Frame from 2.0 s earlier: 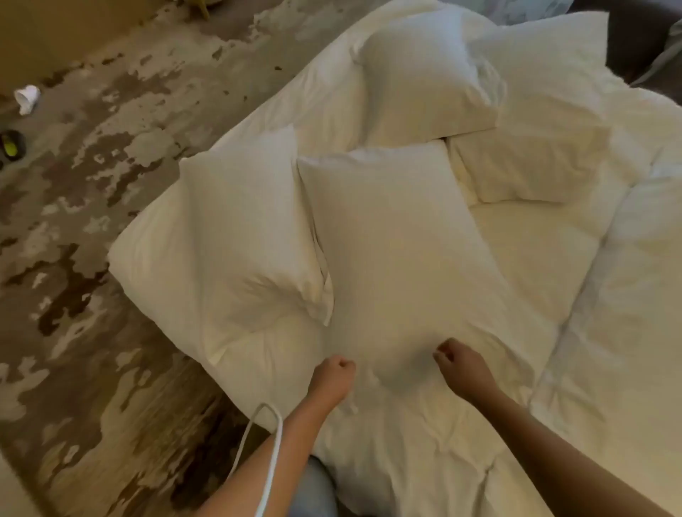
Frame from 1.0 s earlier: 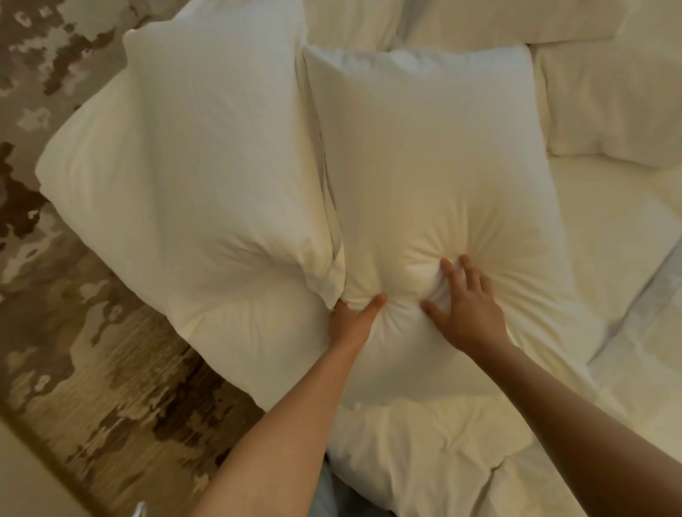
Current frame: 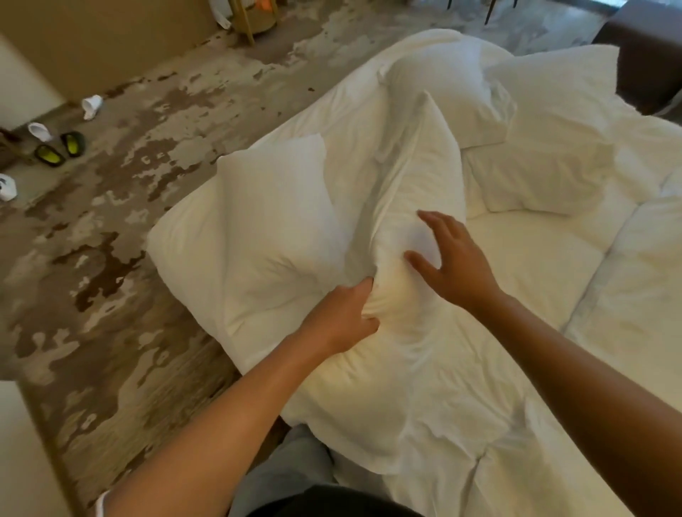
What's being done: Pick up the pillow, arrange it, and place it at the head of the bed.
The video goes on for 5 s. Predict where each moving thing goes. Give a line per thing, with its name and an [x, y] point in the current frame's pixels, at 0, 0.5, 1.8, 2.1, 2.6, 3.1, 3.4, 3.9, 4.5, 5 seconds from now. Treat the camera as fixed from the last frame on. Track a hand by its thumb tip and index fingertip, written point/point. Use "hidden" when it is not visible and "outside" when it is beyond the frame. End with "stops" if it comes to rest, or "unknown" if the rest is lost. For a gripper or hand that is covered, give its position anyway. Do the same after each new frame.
large white pillow: [400, 282] [412, 314] [420, 422] [413, 413] [417, 421] [431, 464] [437, 460] [445, 465] [467, 474] [447, 474]
left hand: [378, 321]/[376, 291] [378, 388]/[355, 354] [386, 342]/[385, 319] [404, 349]/[408, 331] [412, 343]/[404, 336] [435, 343]/[424, 339] [435, 346]/[425, 348] [433, 348]/[434, 350] [432, 357]/[429, 360] [435, 348]/[427, 358]
right hand: [409, 251]/[424, 211] [377, 313]/[399, 298] [428, 380]/[449, 401] [470, 448]/[513, 474] [476, 436]/[513, 484] [524, 476]/[540, 509] [550, 508]/outside outside [563, 512]/outside outside

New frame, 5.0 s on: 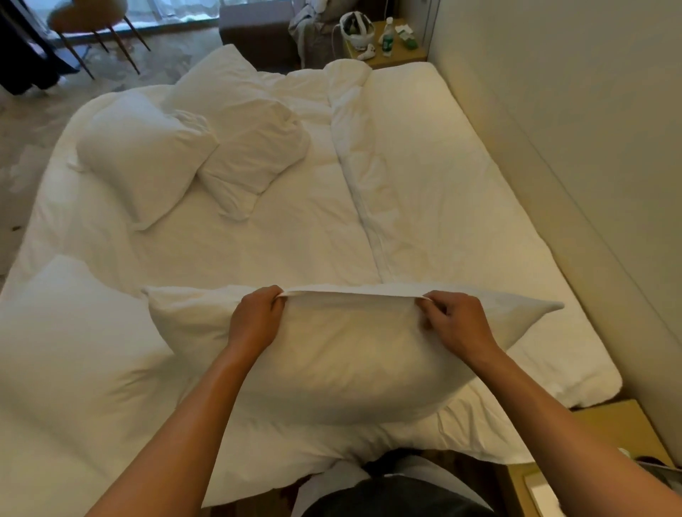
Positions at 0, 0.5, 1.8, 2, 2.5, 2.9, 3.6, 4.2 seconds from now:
large white pillow: [346, 352] [373, 330] [567, 316] [559, 295] [544, 296] [579, 273] [631, 266] [580, 252]
left hand: [277, 298]/[280, 309] [315, 246]/[320, 254] [503, 247]/[494, 257] [494, 218]/[491, 226] [479, 217]/[473, 232] [532, 160]/[527, 176] [583, 144]/[575, 154] [552, 157]/[549, 166]
right hand: [422, 298]/[422, 318] [504, 259]/[494, 281] outside/[680, 295] outside/[676, 273] [681, 264]/[665, 279] outside outside outside

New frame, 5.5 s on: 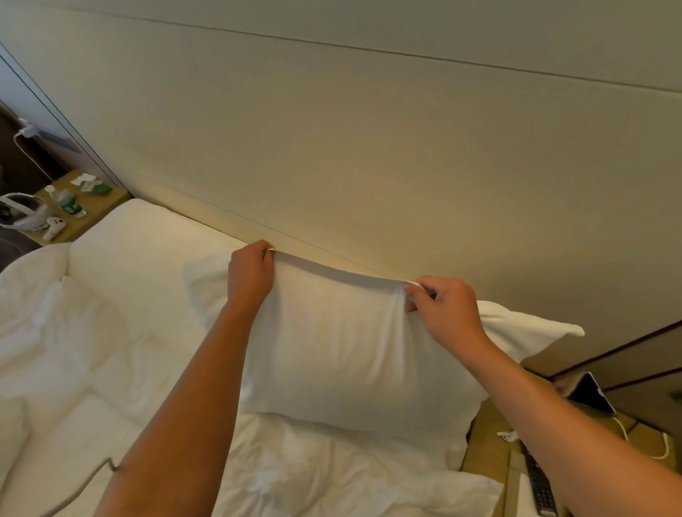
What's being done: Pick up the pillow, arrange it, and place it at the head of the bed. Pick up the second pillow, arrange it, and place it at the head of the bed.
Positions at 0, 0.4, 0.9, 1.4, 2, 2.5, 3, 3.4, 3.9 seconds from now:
large white pillow: [346, 346] [356, 299] [369, 304] [356, 313] [353, 292] [351, 285] [342, 287] [357, 286] [318, 315]
left hand: [265, 247]/[271, 252] [297, 210]/[290, 202] [349, 290]/[322, 276] [343, 317]/[303, 303] [363, 292]/[326, 273] [400, 303]/[358, 281] [410, 310]/[372, 296] [377, 390]/[353, 384] outside
right hand: [410, 284]/[412, 306] [411, 235]/[405, 248] [390, 281]/[402, 250] [337, 278]/[348, 271] [364, 260]/[379, 247] [417, 250]/[431, 257] [437, 289]/[434, 271] [421, 357]/[408, 327] outside

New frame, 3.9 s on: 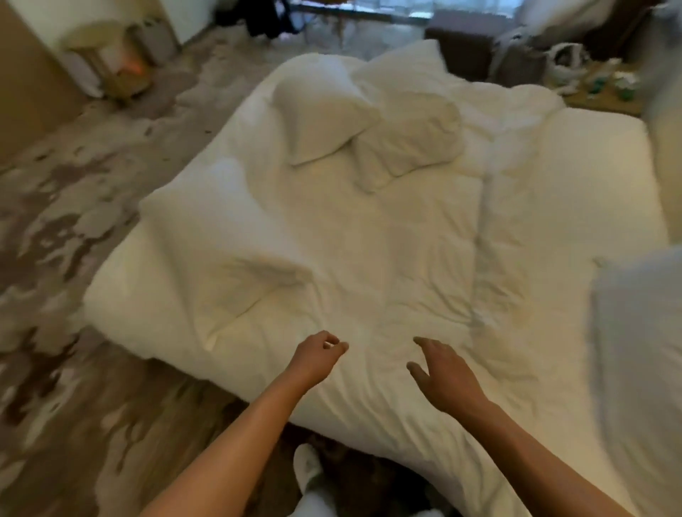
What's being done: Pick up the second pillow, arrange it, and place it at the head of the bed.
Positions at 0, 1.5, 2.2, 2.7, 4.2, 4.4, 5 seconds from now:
smaller white pillow: [218, 245] [193, 207] [175, 198] [154, 204] [223, 226] stops
left hand: [346, 341]/[340, 344] [231, 220]/[225, 203] [203, 226]/[199, 209] [190, 218]/[209, 193] [239, 203]/[240, 211] [233, 205]/[235, 215] [222, 207]/[226, 216]
right hand: [409, 361]/[416, 337] [254, 215]/[277, 218] [223, 216]/[237, 232] [196, 218]/[212, 228] [292, 230]/[296, 234] [296, 232]/[298, 239] [297, 240]/[299, 252]

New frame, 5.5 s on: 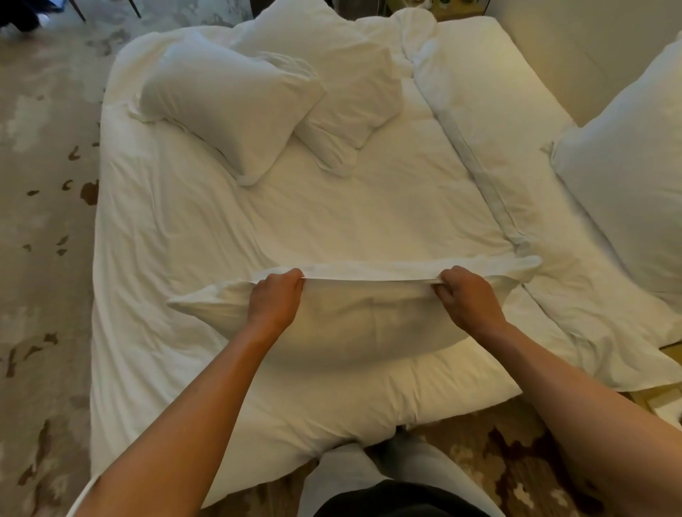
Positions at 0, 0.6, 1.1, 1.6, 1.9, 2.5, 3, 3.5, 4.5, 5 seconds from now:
smaller white pillow: [357, 314] [512, 316] outside outside outside outside outside outside outside outside
left hand: [297, 274]/[297, 285] [409, 234]/[402, 245] outside/[680, 248] outside [677, 153]/[663, 169] [622, 164]/[615, 176] [665, 135]/[656, 146] outside [647, 169]/[629, 152] [639, 193]/[588, 166]
right hand: [439, 286]/[447, 293] [577, 264]/[573, 275] outside outside outside outside outside outside outside [648, 172]/[655, 181]

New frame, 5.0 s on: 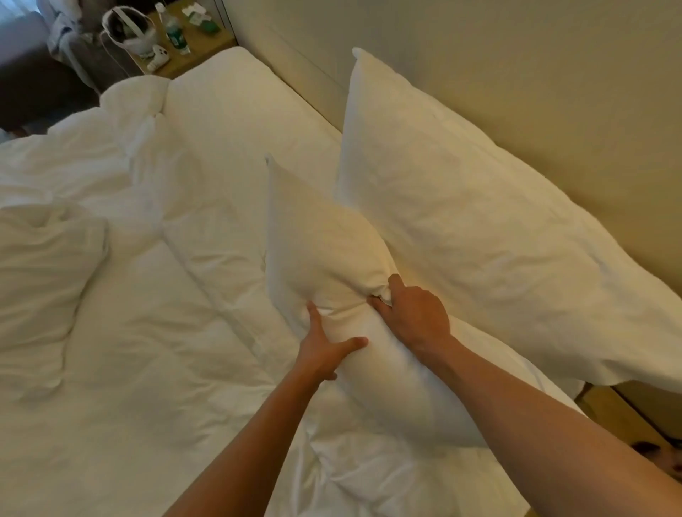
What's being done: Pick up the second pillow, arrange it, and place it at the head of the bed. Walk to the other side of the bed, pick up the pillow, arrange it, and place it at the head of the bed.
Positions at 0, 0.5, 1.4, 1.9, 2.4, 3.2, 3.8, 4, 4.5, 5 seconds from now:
smaller white pillow: [373, 320] [417, 280] [406, 305] [455, 306] [447, 326] outside hidden hidden hidden hidden
left hand: [368, 336]/[307, 298] [429, 289]/[361, 260] [416, 348]/[367, 305] [452, 350]/[386, 304] [461, 366]/[406, 332] outside unknown
right hand: [371, 295]/[396, 291] [428, 251]/[448, 260] [428, 289]/[447, 269] [466, 296]/[477, 297] [479, 317]/[483, 286] outside unknown

